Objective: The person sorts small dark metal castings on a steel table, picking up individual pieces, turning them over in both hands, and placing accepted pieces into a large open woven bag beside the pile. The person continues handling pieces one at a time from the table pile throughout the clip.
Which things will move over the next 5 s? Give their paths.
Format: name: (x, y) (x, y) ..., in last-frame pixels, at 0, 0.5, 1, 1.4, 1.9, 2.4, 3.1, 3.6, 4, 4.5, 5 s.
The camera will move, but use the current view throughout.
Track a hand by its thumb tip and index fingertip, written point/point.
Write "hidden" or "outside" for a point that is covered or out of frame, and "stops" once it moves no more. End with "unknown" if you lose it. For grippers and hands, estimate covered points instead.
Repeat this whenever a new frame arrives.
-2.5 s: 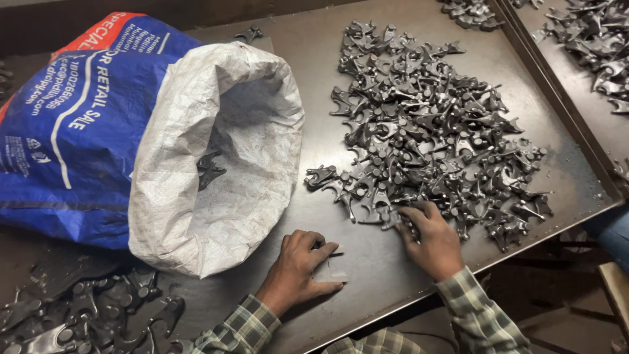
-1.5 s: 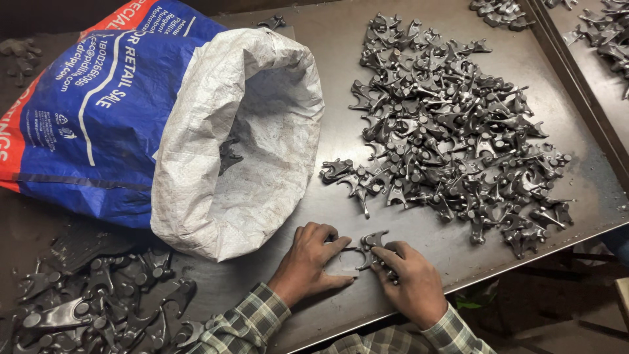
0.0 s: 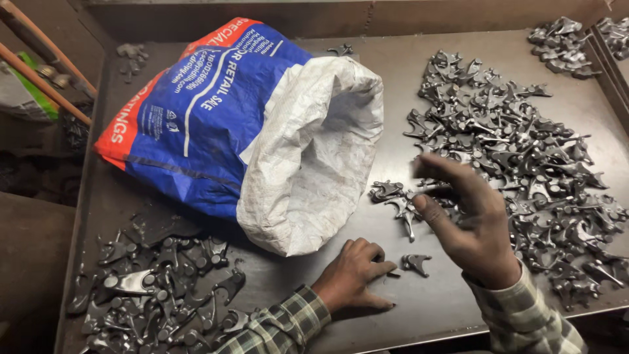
dark metal fork casting: (415, 264) (418, 272) (412, 291) (399, 292) hidden hidden hidden hidden hidden hidden hidden
dark metal fork casting: (405, 213) (405, 213) (405, 213) (405, 213) (405, 213) (433, 277) (408, 282) (402, 224) hidden hidden hidden
dark metal fork casting: hidden hidden hidden hidden hidden (382, 193) (382, 193) (382, 193) (379, 196) (439, 265) (443, 267)
left hand: (387, 307)/(392, 268) (385, 311)/(390, 270) (382, 312)/(388, 271) (379, 312)/(385, 270) (381, 310)/(384, 269) (378, 311)/(382, 270) (378, 308)/(383, 268) (381, 309)/(384, 268) (380, 306)/(382, 267) (374, 305)/(377, 266) (375, 304)/(379, 265)
right hand: (423, 206)/(430, 167) (413, 274)/(411, 255) (419, 303)/(420, 283) (406, 303)/(409, 284) (423, 262)/(406, 238) (423, 291)/(424, 271) (398, 298)/(398, 279) (407, 253)/(409, 219) (365, 208)/(377, 183) (444, 281)/(439, 251) (432, 265)/(456, 247)

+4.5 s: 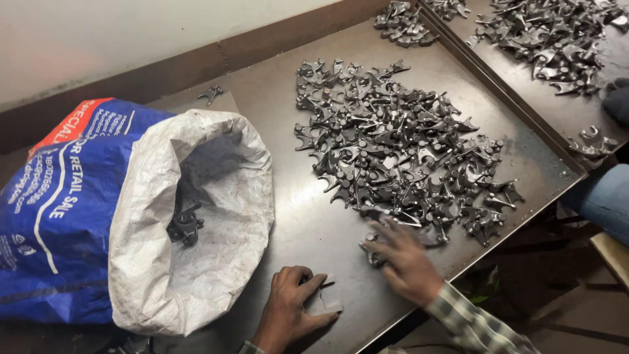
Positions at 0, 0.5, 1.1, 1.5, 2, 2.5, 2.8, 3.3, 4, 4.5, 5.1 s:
dark metal fork casting: (375, 251) (378, 252) (373, 290) (365, 301) (343, 294) (402, 272) hidden hidden hidden hidden hidden
dark metal fork casting: hidden hidden (378, 253) (378, 253) (378, 253) (379, 253) (364, 281) (348, 293) (349, 293) stops
right hand: (385, 263)/(370, 239) (368, 254)/(381, 229) (361, 290)/(368, 277) (371, 304)/(367, 286) (355, 301)/(351, 282) (385, 273)/(390, 253) (371, 290)/(371, 271) (361, 301)/(356, 282) (360, 302)/(355, 279) (359, 302)/(354, 279) (354, 297)/(347, 276)

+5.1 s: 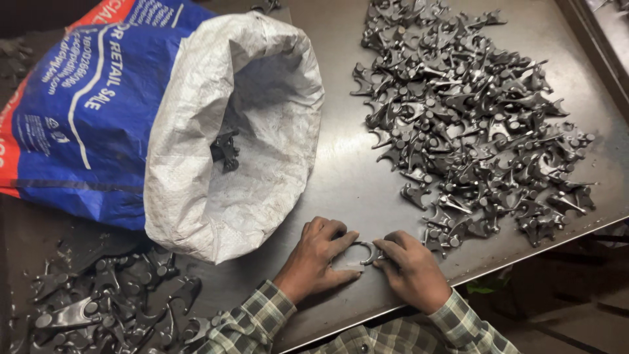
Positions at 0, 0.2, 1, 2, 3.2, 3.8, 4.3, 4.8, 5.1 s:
dark metal fork casting: (371, 253) (388, 255) (375, 253) hidden hidden hidden hidden hidden hidden
dark metal fork casting: hidden hidden hidden hidden (414, 246) (367, 251) (447, 267) hidden hidden
dark metal fork casting: hidden hidden hidden hidden hidden (438, 242) (438, 242) (438, 239) (404, 254)
left hand: (356, 276)/(356, 236) (355, 275)/(356, 235) (354, 276)/(356, 235) (362, 246)/(364, 225) (355, 273)/(354, 234) stops
right hand: (378, 262)/(376, 240) (385, 264)/(390, 246) (386, 263)/(382, 241) (316, 300)/(297, 266) (425, 254)/(420, 234) (370, 259)/(368, 238) (450, 269)/(444, 240) (444, 252)/(445, 234) (411, 268)/(414, 245)

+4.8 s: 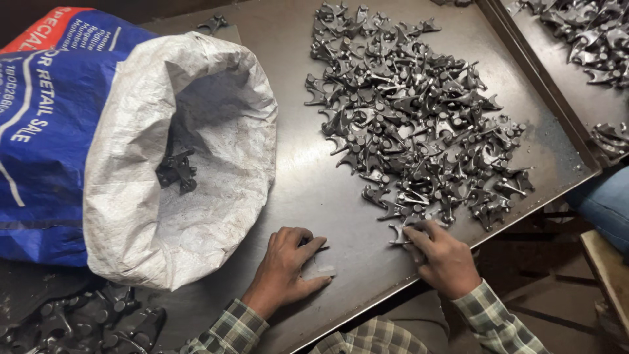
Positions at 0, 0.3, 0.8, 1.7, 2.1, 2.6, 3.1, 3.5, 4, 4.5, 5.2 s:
dark metal fork casting: (402, 235) (371, 254) (344, 256) (344, 185) hidden hidden hidden hidden hidden hidden hidden
dark metal fork casting: hidden hidden hidden hidden hidden (372, 224) (327, 221) (316, 234) (352, 261) (344, 262) (352, 259)
right hand: (410, 247)/(408, 229) (380, 266)/(381, 243) (352, 262)/(350, 242) (336, 206)/(341, 179) (404, 186)/(413, 155) (382, 228)/(394, 218) (388, 222)/(388, 207) (330, 242)/(307, 219) (373, 266)/(360, 245) (353, 268)/(351, 248) (358, 264)/(354, 246)

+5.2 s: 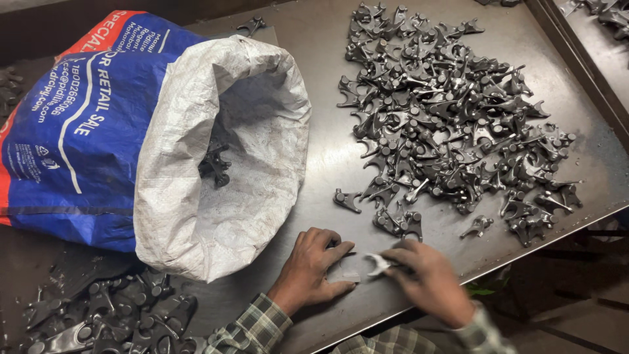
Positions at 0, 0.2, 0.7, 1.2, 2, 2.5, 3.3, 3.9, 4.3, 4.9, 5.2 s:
dark metal fork casting: (386, 223) (385, 232) (382, 254) (393, 263) hidden hidden hidden hidden hidden hidden hidden
dark metal fork casting: hidden hidden (395, 223) (395, 223) (397, 222) (368, 263) hidden hidden hidden hidden hidden
dark metal fork casting: (413, 225) (413, 225) (413, 225) (413, 225) (413, 225) (413, 225) (413, 225) (419, 250) (398, 263) (368, 268) (448, 266)
right hand: (385, 270)/(381, 252) (379, 251)/(376, 222) (374, 266)/(377, 256) (393, 271)/(399, 249) (395, 233)/(407, 214) (378, 270)/(377, 253) (435, 237)/(408, 219) (421, 257)/(416, 241) (400, 272)/(395, 255) (373, 274)/(364, 256) (452, 243)/(438, 216)

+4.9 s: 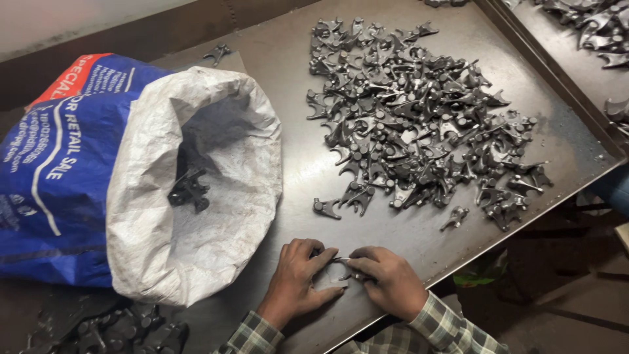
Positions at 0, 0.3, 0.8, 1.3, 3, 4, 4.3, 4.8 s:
dark metal fork casting: (353, 271) (432, 259) (272, 181) hidden hidden hidden hidden hidden
dark metal fork casting: hidden hidden hidden hidden hidden (349, 265) (425, 246) hidden
dark metal fork casting: hidden hidden hidden hidden hidden (390, 233) (390, 233) (364, 261)
left hand: (339, 293)/(333, 251) (340, 290)/(336, 250) (342, 287)/(338, 247) (337, 285)/(333, 248) (328, 258)/(320, 222) (340, 289)/(333, 248) stops
right hand: (363, 277)/(351, 260) (435, 236)/(420, 212) (354, 203)/(341, 161) (469, 185)/(476, 169) (347, 246)/(349, 223) (360, 272)/(353, 255) (405, 248)/(397, 231) (373, 271)/(368, 252)

